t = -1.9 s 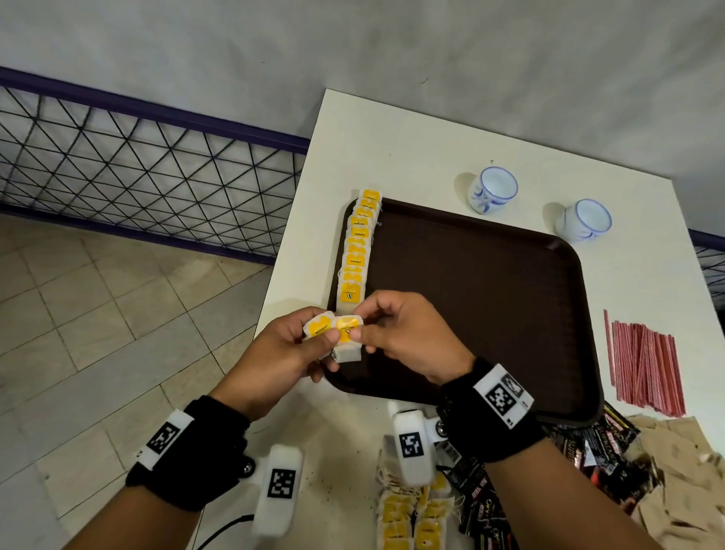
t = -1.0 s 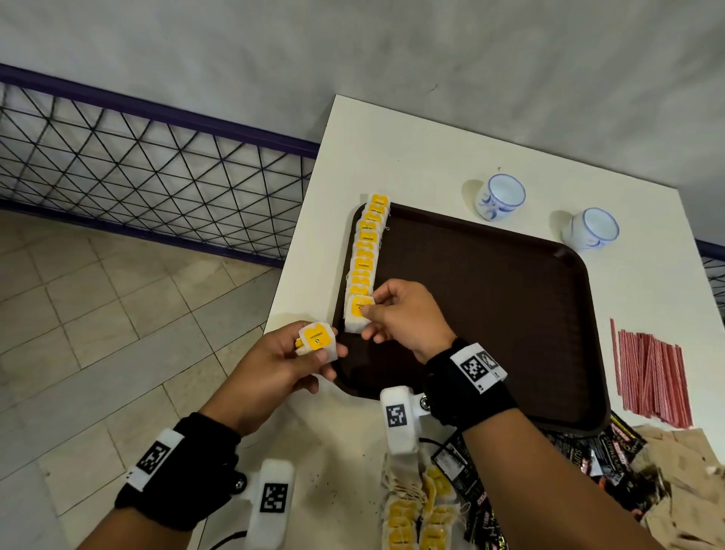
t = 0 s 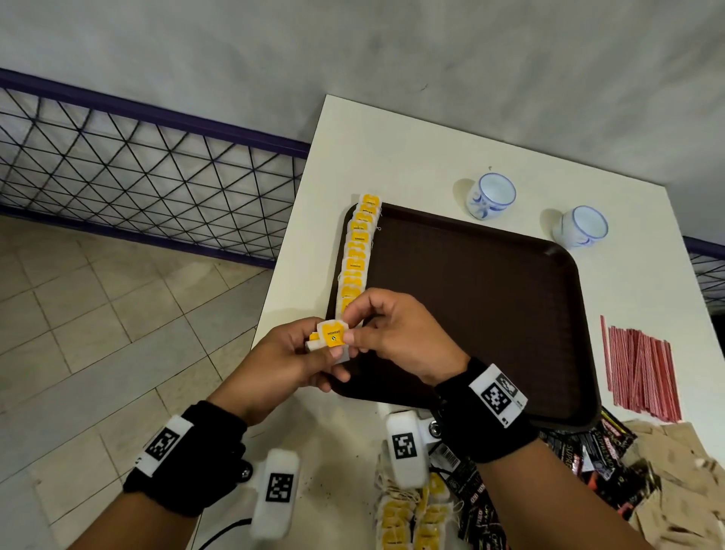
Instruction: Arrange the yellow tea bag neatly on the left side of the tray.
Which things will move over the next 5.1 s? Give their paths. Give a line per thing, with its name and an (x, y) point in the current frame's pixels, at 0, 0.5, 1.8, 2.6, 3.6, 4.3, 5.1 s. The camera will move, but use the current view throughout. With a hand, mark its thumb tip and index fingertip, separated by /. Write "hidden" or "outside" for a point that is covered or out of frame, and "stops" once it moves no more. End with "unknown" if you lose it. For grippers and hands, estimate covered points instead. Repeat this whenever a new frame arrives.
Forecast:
yellow tea bag: (333, 336) (363, 313) (347, 323) hidden hidden hidden hidden
yellow tea bag: (314, 337) (305, 336) (309, 338) (341, 330) stops
left hand: (342, 349)/(351, 340) (320, 338)/(333, 332) (316, 351)/(321, 342) (343, 341)/(346, 347) (314, 385)/(324, 376) (411, 500)/(414, 477) (402, 495)/(416, 486)
right hand: (343, 337)/(345, 322) (367, 319)/(374, 313) (351, 306)/(363, 301) (346, 328)/(351, 326) (347, 324)/(355, 317) (457, 406)/(463, 405) (463, 392)/(468, 393)

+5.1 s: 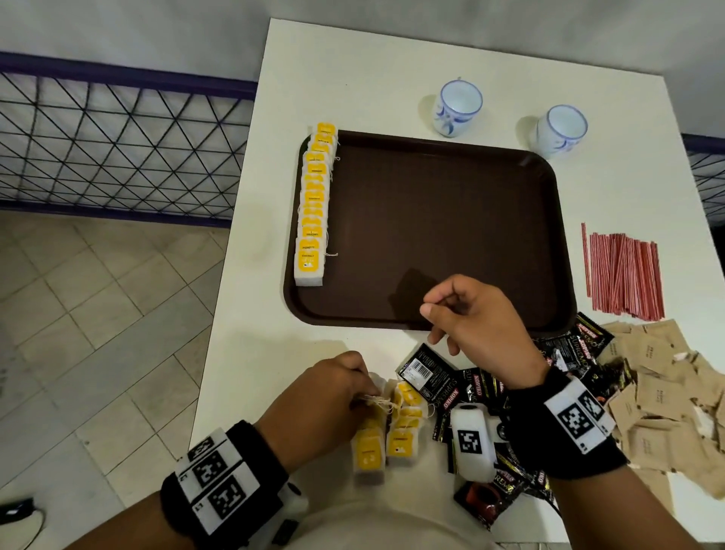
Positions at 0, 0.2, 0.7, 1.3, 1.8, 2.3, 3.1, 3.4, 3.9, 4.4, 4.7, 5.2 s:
bunch of yellow tea bags: (373, 411) (362, 393) (334, 311) (316, 286) (246, 285) (251, 295) (270, 286) (290, 270) (282, 257) (271, 256) (266, 256) (261, 243)
yellow tea bag: hidden hidden hidden (337, 308) (351, 278) (315, 279) (311, 274) hidden hidden hidden (310, 274) (310, 274)
yellow tea bag: hidden hidden hidden hidden hidden hidden hidden (291, 279) (294, 271) (303, 269) (351, 196) (349, 139)
bunch of yellow tea bags: (368, 450) (363, 426) (361, 415) (361, 415) (361, 415) (361, 415) (361, 415) (361, 415) (361, 415) (361, 415) (361, 415) hidden
left hand: (373, 405)/(387, 397) (360, 388)/(362, 383) (341, 298)/(343, 298) (332, 306)/(332, 271) (260, 297)/(260, 269) (265, 306)/(267, 280) (268, 301)/(278, 273) (296, 289)/(301, 257) (285, 272)/(292, 251) (273, 271)/(279, 252) (266, 273)/(270, 252) (262, 263)/(266, 241)
right hand: (424, 306)/(429, 306) (418, 307)/(420, 303) (344, 331)/(350, 309) (333, 303)/(341, 299) (353, 272)/(360, 270) (315, 273)/(320, 267) (313, 258)/(323, 254) (304, 278)/(302, 262) (307, 274)/(321, 270) (318, 267)/(317, 257) (362, 196)/(368, 194) (360, 137)/(361, 132)

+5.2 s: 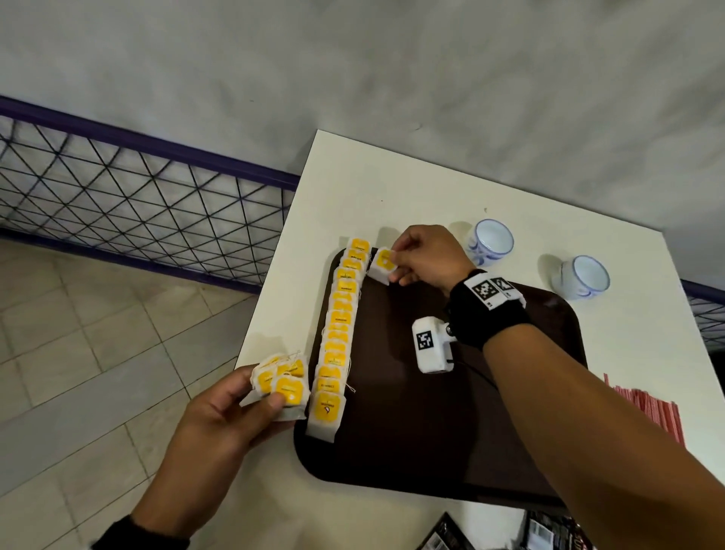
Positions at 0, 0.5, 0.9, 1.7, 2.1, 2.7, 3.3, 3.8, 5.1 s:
bunch of yellow tea bags: (282, 381) (289, 369) (303, 350) (324, 339) (307, 341) (298, 345) (308, 350) (321, 348) (299, 355)
yellow tea bag: (384, 263) (381, 254) (381, 248) stops
yellow tea bag: hidden hidden hidden (349, 367) (396, 317) (378, 274) (378, 267) (377, 257) (377, 257)
yellow tea bag: hidden hidden hidden hidden hidden hidden hidden (340, 355) (374, 284)
left hand: (277, 401)/(286, 373) (286, 389)/(296, 362) (298, 363)/(306, 339) (318, 353)/(326, 335) (300, 354)/(307, 336) (294, 359)/(299, 337) (304, 365)/(310, 344) (321, 362)/(329, 346) (301, 366)/(307, 346)
right hand: (394, 259)/(396, 256) (389, 248)/(388, 246) (368, 279)/(373, 280) (356, 365)/(370, 359) (399, 317)/(409, 314) (387, 277)/(393, 266) (390, 266)/(400, 257) (352, 351)/(354, 346) (381, 284)/(384, 280)

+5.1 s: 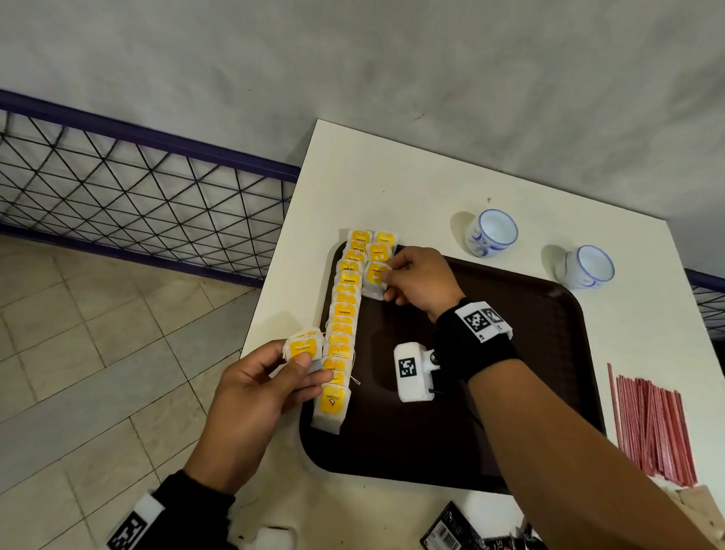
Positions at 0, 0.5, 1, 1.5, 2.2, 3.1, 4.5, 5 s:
bunch of yellow tea bags: (304, 348) (304, 347) (305, 347) (314, 345) (327, 346) (324, 335) (319, 348) (320, 344)
yellow tea bag: hidden hidden hidden hidden (336, 356) (350, 355) (376, 278) (375, 279)
yellow tea bag: hidden hidden hidden hidden hidden (329, 341) (321, 354) (324, 350)
left hand: (306, 359)/(312, 339) (308, 363)/(314, 341) (307, 364)/(313, 342) (313, 358)/(320, 344) (337, 371)/(338, 346) (319, 354)/(325, 335) (315, 367)/(320, 352) (315, 364)/(318, 346)
right hand: (384, 276)/(387, 272) (386, 264)/(390, 262) (390, 264)/(399, 262) (344, 329)/(345, 323) (339, 356)/(347, 343) (350, 355)/(359, 345) (380, 279)/(387, 273) (379, 271)/(388, 272)

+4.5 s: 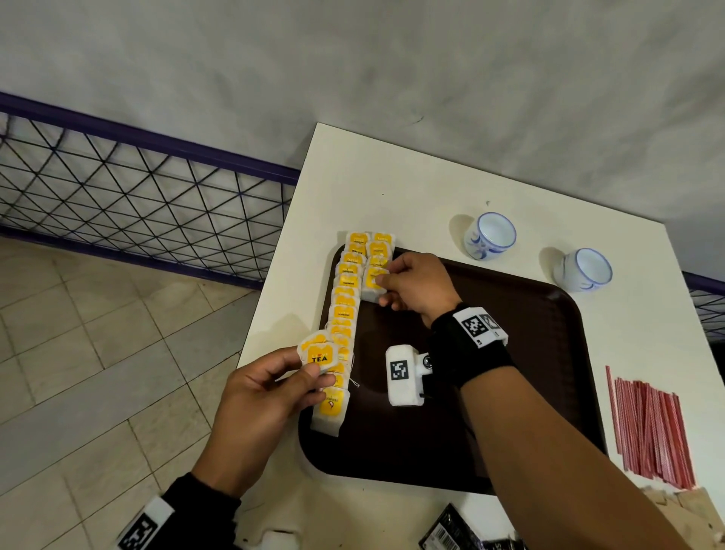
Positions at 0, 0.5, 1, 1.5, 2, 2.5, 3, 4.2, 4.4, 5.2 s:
yellow tea bag: (321, 356) (323, 352) (347, 362) (386, 312) (374, 297) (374, 291) (376, 290) (376, 290) (376, 290) hidden
yellow tea bag: hidden hidden (335, 341) (314, 347) (322, 355) (320, 355) (335, 359) (383, 325) (378, 318) (372, 302)
left hand: (314, 369)/(319, 354) (314, 366)/(318, 348) (334, 372)/(341, 355) (312, 360)/(316, 347) (321, 368)/(324, 355) (317, 365)/(323, 353) (328, 366)/(336, 357) (324, 387)/(328, 375) (318, 409)/(316, 392) (314, 412)/(308, 397)
right hand: (379, 281)/(386, 275) (378, 274)/(387, 274) (352, 362)/(356, 354) (395, 309)/(401, 308) (381, 295)/(385, 292) (380, 288)/(384, 285) (359, 323)/(361, 314) (391, 320)/(391, 318) (385, 314)/(388, 310) (376, 298)/(384, 292)

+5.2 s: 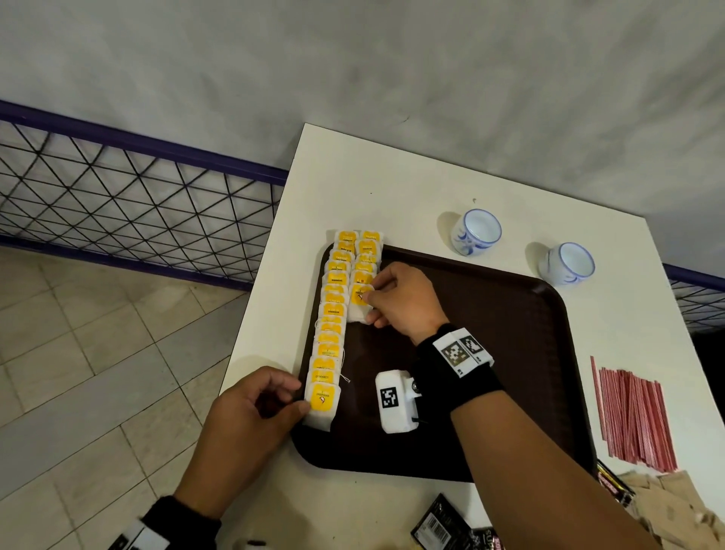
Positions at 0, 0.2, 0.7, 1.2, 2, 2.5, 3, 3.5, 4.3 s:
bunch of yellow tea bags: hidden outside outside outside (371, 405) (334, 394) (310, 396) (314, 399) (326, 393)
yellow tea bag: hidden hidden hidden hidden (387, 428) (409, 369) (370, 326) (361, 316) (362, 319)
left hand: (305, 408)/(299, 392) (296, 409)/(295, 403) outside/(375, 548) outside (370, 420)/(382, 398) (337, 401)/(341, 387) (314, 408)/(316, 389) (314, 409)/(321, 394) (318, 394)/(332, 391)
right hand: (366, 294)/(373, 289) (387, 318)/(396, 313) outside outside/(417, 540) (388, 432)/(397, 422) (415, 369)/(417, 371) (377, 325)/(379, 322) (366, 316)/(372, 312) (345, 374)/(348, 362)

